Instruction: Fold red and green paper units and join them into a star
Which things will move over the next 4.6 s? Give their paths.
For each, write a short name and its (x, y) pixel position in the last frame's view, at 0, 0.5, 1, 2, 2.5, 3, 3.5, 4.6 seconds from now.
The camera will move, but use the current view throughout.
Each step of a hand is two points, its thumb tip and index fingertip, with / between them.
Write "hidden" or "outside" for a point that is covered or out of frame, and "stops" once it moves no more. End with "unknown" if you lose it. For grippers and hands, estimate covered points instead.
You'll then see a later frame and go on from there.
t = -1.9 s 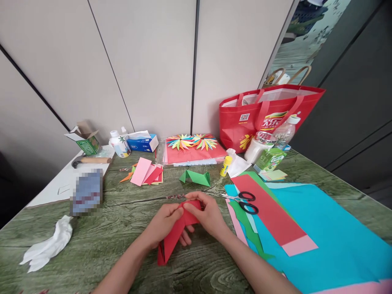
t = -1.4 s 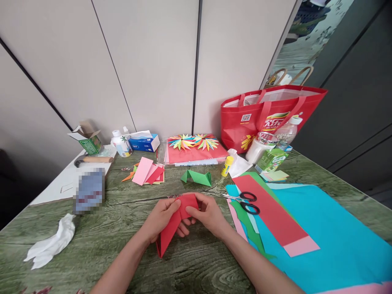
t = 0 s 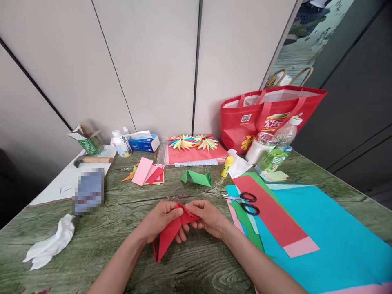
red folded paper unit: (172, 229) (174, 231) (176, 230) (178, 240) (174, 231) (174, 224) (174, 224) (186, 211)
left hand: (187, 210)/(190, 221) (188, 211)/(191, 222) (191, 212)/(192, 221) (195, 218)/(194, 230) (190, 213)/(189, 221) (187, 205)/(188, 213) (186, 204)/(191, 212) (183, 203)/(186, 197)
right hand: (186, 205)/(189, 215) (185, 209)/(189, 214) (184, 209)/(190, 213) (185, 209)/(187, 215) (186, 208)/(198, 222) (187, 201)/(195, 220) (196, 193)/(198, 216) (194, 196)/(190, 191)

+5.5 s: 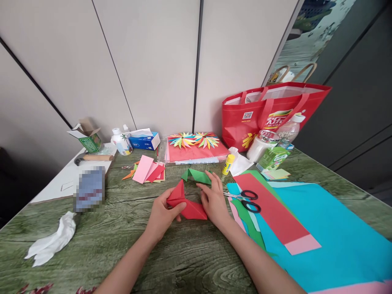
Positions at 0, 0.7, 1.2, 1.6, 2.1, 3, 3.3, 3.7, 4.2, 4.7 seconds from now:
red folded paper unit: (186, 206) (182, 196) (186, 184) (186, 184) (186, 184) (186, 184) (186, 197) (197, 184) (179, 207) (176, 195)
green folded paper unit: (197, 176) (200, 183) (177, 193) (176, 204) (179, 211) (182, 203) (171, 192) (163, 189) (180, 192) (174, 205)
left hand: (189, 203)/(184, 191) (178, 197)/(174, 184) (171, 193)/(182, 186) (175, 190)/(171, 197) (184, 194)/(186, 204) (185, 202)/(189, 193) (176, 192)/(175, 182) (170, 189)/(167, 184) (180, 205)/(179, 199) (182, 200)/(181, 193)
right hand: (204, 191)/(196, 186) (205, 187)/(202, 185) (182, 221)/(177, 201) (177, 235)/(177, 210) (185, 207)/(189, 204) (202, 188)/(198, 186) (187, 209)/(185, 196) (191, 196)/(191, 198) (193, 205)/(188, 202) (193, 200)/(190, 195)

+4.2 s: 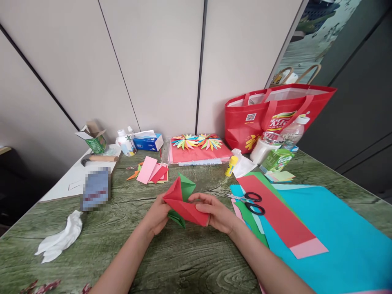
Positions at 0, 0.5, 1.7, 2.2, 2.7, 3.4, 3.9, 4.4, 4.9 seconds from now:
red folded paper unit: (184, 207) (181, 195) (188, 194) (187, 194) (185, 193) (186, 193) (187, 194) (189, 193) (184, 194)
green folded paper unit: (184, 192) (179, 205) (181, 202) (186, 184) (189, 184) (182, 203) (183, 203) (185, 202) (180, 201)
left hand: (184, 205)/(183, 199) (186, 200)/(185, 193) (188, 198)/(189, 190) (188, 200)/(186, 196) (183, 193)/(180, 191) (183, 195)/(182, 192) (184, 194)/(182, 191) (183, 193)/(183, 191) (176, 192)/(175, 189)
right hand: (197, 205)/(192, 202) (197, 200)/(194, 196) (198, 203)/(191, 192) (194, 197)/(191, 202) (190, 202)/(186, 203) (193, 197)/(196, 190) (196, 199)/(198, 189) (196, 198)/(198, 190) (203, 199)/(196, 198)

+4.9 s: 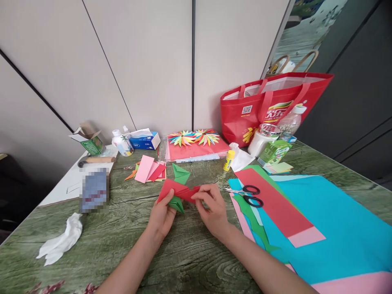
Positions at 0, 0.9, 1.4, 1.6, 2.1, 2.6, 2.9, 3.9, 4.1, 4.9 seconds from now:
red folded paper unit: (179, 191) (177, 189) (176, 188) (175, 189) (177, 188) (186, 185) (184, 190) (181, 187) (180, 184) (180, 188)
green folded paper unit: (178, 198) (176, 201) (175, 200) (176, 201) (180, 198) (184, 193) (188, 198) (192, 182) (190, 180) (194, 178)
left hand: (173, 189)/(172, 186) (175, 190)/(173, 189) (173, 189)/(171, 190) (173, 189)/(171, 189) (176, 190)/(176, 189) (188, 199)/(186, 186) (191, 203)/(190, 192) (188, 197)/(186, 190) (182, 193)/(182, 185) (187, 198)/(185, 190)
right hand: (199, 195)/(193, 195) (183, 210)/(173, 202) (184, 213)/(173, 205) (183, 213)/(173, 206) (187, 204)/(179, 202) (191, 195)/(194, 194) (194, 190)/(194, 194) (189, 198)/(186, 195) (190, 199)/(186, 200) (191, 198)/(186, 200)

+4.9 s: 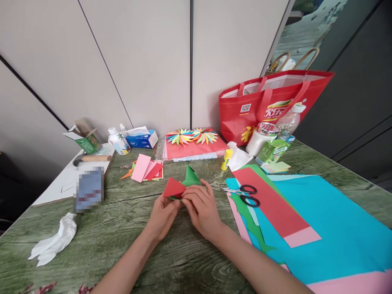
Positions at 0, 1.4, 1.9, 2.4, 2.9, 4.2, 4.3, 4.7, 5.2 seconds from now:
red folded paper unit: (175, 189) (185, 181) (176, 186) (179, 185) (176, 187) (175, 186) (175, 186) (178, 189) (179, 189)
green folded paper unit: (190, 179) (178, 192) (180, 199) (186, 195) (189, 178) (184, 186) (185, 186) (191, 179) (193, 179)
left hand: (182, 199)/(180, 191) (179, 197)/(178, 179) (183, 198)/(181, 191) (184, 200)/(184, 192) (181, 196)/(183, 192) (177, 191)/(179, 194) (177, 192)/(180, 197) (182, 199)/(182, 192) (183, 197)/(183, 192)
right hand: (186, 199)/(182, 201) (192, 194)/(186, 181) (187, 199)/(179, 193) (191, 197)/(181, 189) (185, 202)/(178, 200) (188, 192)/(188, 185) (189, 192)/(187, 185) (184, 199)/(181, 200) (182, 199)/(181, 201)

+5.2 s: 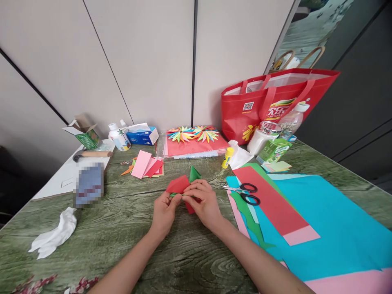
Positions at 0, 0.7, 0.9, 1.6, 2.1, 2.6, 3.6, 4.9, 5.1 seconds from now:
red folded paper unit: (180, 186) (182, 190) (183, 190) (180, 189) (212, 167) (200, 170) stops
green folded paper unit: (194, 176) (182, 194) (181, 195) (181, 175) (178, 180) (174, 180) (189, 184) (193, 186) (194, 185)
left hand: (184, 194)/(184, 189) (183, 194)/(180, 190) (183, 193)/(179, 193) (173, 188)/(169, 185) (173, 186)/(173, 180) (167, 185)/(167, 180) (183, 195)/(183, 186) (184, 203)/(186, 203) (179, 199)/(182, 201)
right hand: (182, 196)/(181, 198) (187, 192)/(184, 195) (186, 192)/(186, 195) (184, 202)/(187, 192) (213, 175)/(227, 168) (207, 177)/(215, 168) (186, 191)/(186, 188) (186, 194)/(185, 195) (185, 195)/(185, 195)

